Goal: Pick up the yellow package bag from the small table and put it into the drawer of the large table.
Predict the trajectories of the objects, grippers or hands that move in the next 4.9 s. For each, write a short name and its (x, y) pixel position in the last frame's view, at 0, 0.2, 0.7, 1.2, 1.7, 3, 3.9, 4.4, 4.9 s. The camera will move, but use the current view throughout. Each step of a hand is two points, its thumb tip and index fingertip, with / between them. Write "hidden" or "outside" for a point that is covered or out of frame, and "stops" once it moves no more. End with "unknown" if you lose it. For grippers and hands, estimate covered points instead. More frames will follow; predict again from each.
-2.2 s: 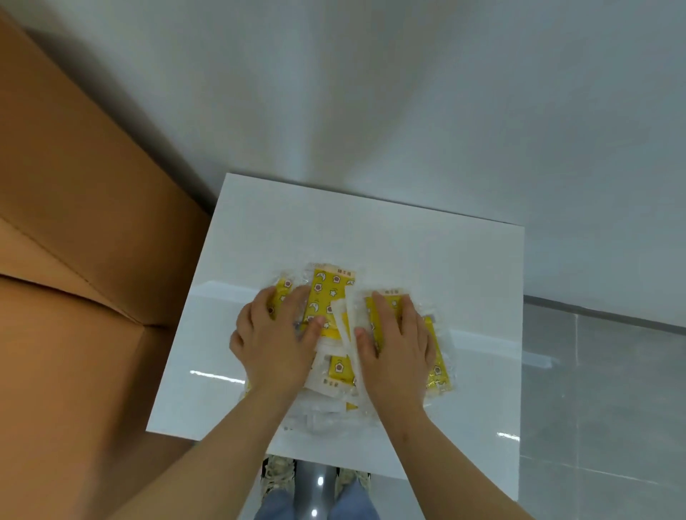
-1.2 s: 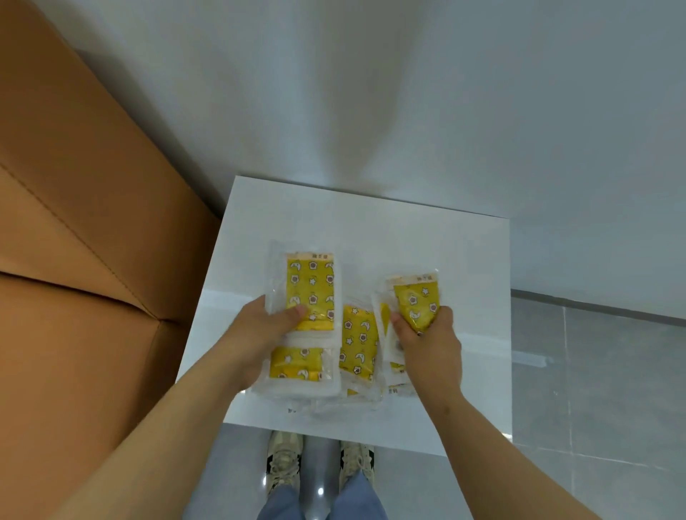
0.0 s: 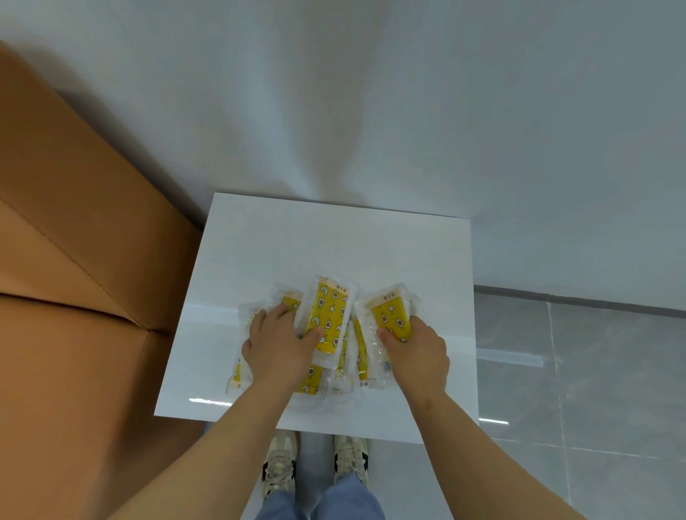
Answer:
bunch of yellow packets: (327, 322) (329, 321) (322, 313) (334, 196) hidden hidden hidden hidden hidden
bunch of yellow packets: (389, 325) (395, 323) (412, 303) (533, 190) hidden hidden hidden hidden hidden
left hand: (319, 322)/(293, 305) (322, 324)/(303, 318) (318, 302)/(320, 297) (333, 162)/(341, 154) unknown
right hand: (381, 323)/(390, 331) (385, 322)/(391, 332) (398, 293)/(404, 298) (507, 157)/(492, 163) unknown

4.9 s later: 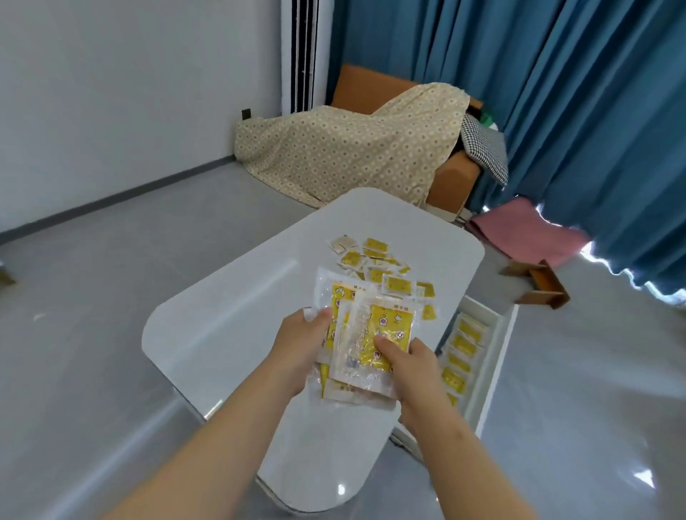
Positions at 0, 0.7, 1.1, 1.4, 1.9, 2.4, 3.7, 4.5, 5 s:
bunch of yellow packets: (336, 319) (480, 311) (495, 319) (500, 346) (466, 393) (420, 411) (427, 426) (434, 423) (439, 415)
bunch of yellow packets: (377, 343) (505, 313) (517, 305) (514, 326) (476, 371) (426, 392) (430, 398) (438, 394) (447, 385)
left hand: (327, 303)/(338, 312) (478, 308)/(474, 304) (498, 311)/(477, 302) (497, 336)/(479, 331) (468, 383)/(450, 382) (421, 401)/(402, 402) (416, 415)/(396, 398) (441, 421)/(408, 403) (446, 404)/(418, 385)
right hand: (372, 338)/(374, 339) (500, 311)/(500, 308) (513, 303)/(513, 298) (510, 322)/(507, 315) (474, 369)/(472, 363) (424, 392)/(418, 386) (427, 400)/(422, 395) (434, 396)/(431, 391) (444, 382)/(447, 374)

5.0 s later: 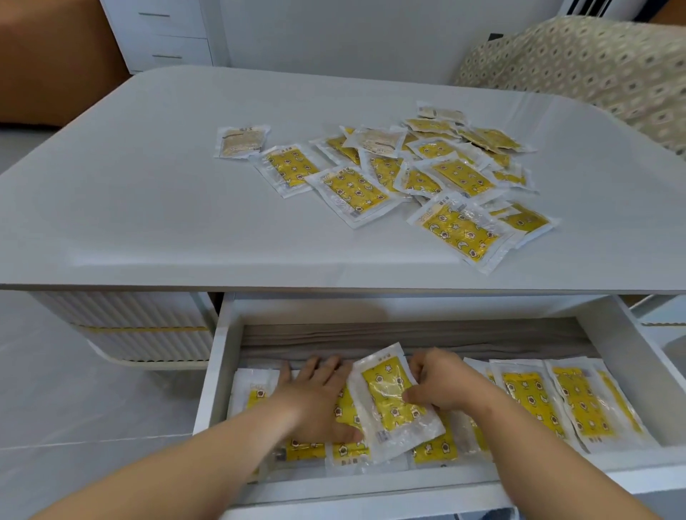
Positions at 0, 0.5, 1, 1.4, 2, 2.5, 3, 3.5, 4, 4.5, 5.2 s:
bunch of yellow packets: (322, 423) (350, 422) (356, 420) (377, 433) (385, 433) (380, 428) (304, 370) (304, 370) (304, 370) hidden hidden
bunch of yellow packets: (393, 400) (456, 432) (469, 433) (487, 428) (483, 421) (500, 419) (396, 283) (396, 283) (396, 283) hidden hidden
left hand: (360, 429)/(352, 354) (360, 435)/(355, 357) (361, 430)/(353, 357) (408, 412)/(392, 354) (409, 391)/(398, 352) (404, 386)/(392, 351) (375, 349)/(373, 320) (309, 300)/(315, 270) unknown
right hand: (401, 397)/(416, 384) (376, 382)/(390, 312) (382, 419)/(372, 343) (436, 364)/(454, 350) (478, 370)/(474, 362) (438, 351)/(436, 356) (418, 339)/(417, 344) (350, 302)/(343, 305) unknown

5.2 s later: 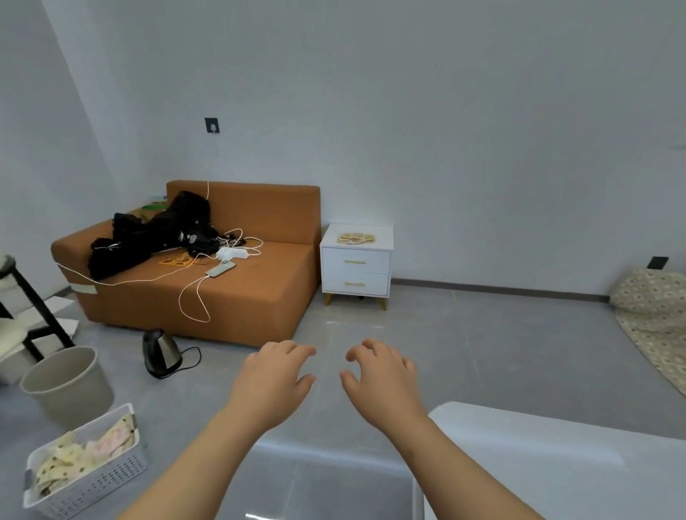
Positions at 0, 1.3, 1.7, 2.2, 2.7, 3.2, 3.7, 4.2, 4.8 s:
left hand: (317, 367)/(320, 339) (313, 212)/(315, 210) (323, 211)/(325, 210) (340, 215)/(341, 217) (347, 231)/(336, 232) (349, 236)/(339, 236) (342, 232)/(340, 236) (352, 232)/(351, 233) (351, 229)/(349, 228)
right hand: (343, 367)/(344, 350) (324, 216)/(325, 217) (332, 212)/(334, 215) (349, 216)/(351, 218) (360, 230)/(373, 232) (354, 236)/(367, 233) (359, 230)/(362, 232) (362, 230)/(368, 229) (364, 227)/(365, 226)

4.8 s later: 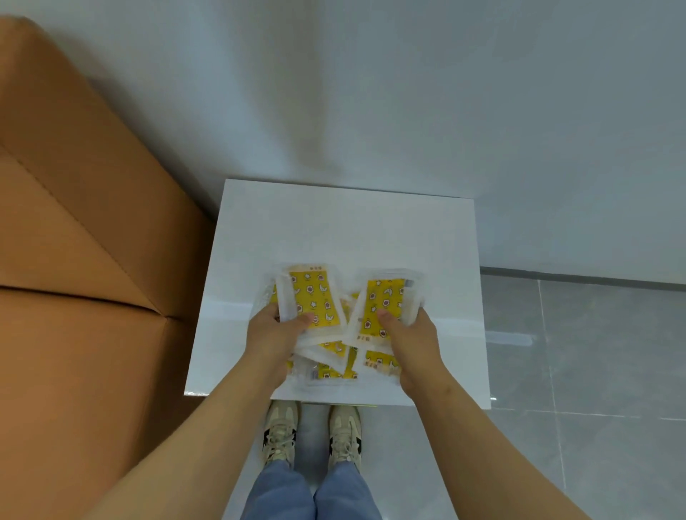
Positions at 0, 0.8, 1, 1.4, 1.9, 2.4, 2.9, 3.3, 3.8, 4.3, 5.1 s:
bunch of yellow packets: (312, 303) (272, 205) hidden hidden hidden hidden hidden hidden hidden hidden hidden
bunch of yellow packets: (384, 312) (467, 234) (630, 305) hidden hidden hidden hidden hidden hidden hidden hidden
left hand: (316, 312)/(307, 305) (279, 235)/(244, 193) unknown
right hand: (379, 307)/(382, 297) (452, 238)/(457, 200) (584, 318)/(577, 192) unknown

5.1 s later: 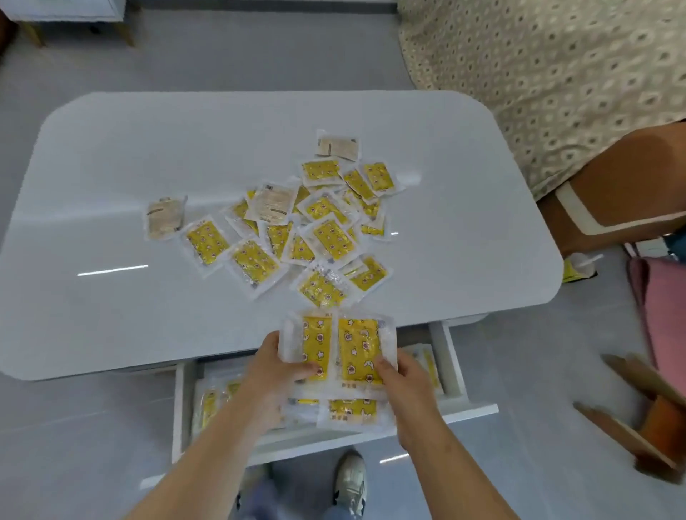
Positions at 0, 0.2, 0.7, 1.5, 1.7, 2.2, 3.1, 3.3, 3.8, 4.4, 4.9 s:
bunch of yellow packets: (312, 353) (336, 362) (352, 368) (354, 381) (359, 382) (358, 384) (359, 382) (358, 379) (317, 394) hidden hidden
bunch of yellow packets: (360, 354) (378, 362) (381, 363) (382, 373) (391, 374) (394, 378) (391, 379) (391, 377) (348, 389) hidden hidden
left hand: (324, 368)/(305, 338) (347, 382)/(335, 352) (359, 380)/(345, 365) (340, 385)/(335, 359) (343, 372)/(341, 347) (379, 378)/(368, 342) (370, 368)/(359, 342) (365, 370)/(354, 341) (314, 365)/(311, 335) (17, 262)/outside outside
right hand: (376, 357)/(369, 352) (388, 365)/(387, 360) (389, 366)/(388, 361) (398, 367)/(397, 347) (406, 368)/(401, 363) (400, 378)/(385, 339) (382, 378)/(392, 344) (375, 376)/(389, 345) (337, 352)/(347, 319) (35, 252)/(66, 192) outside

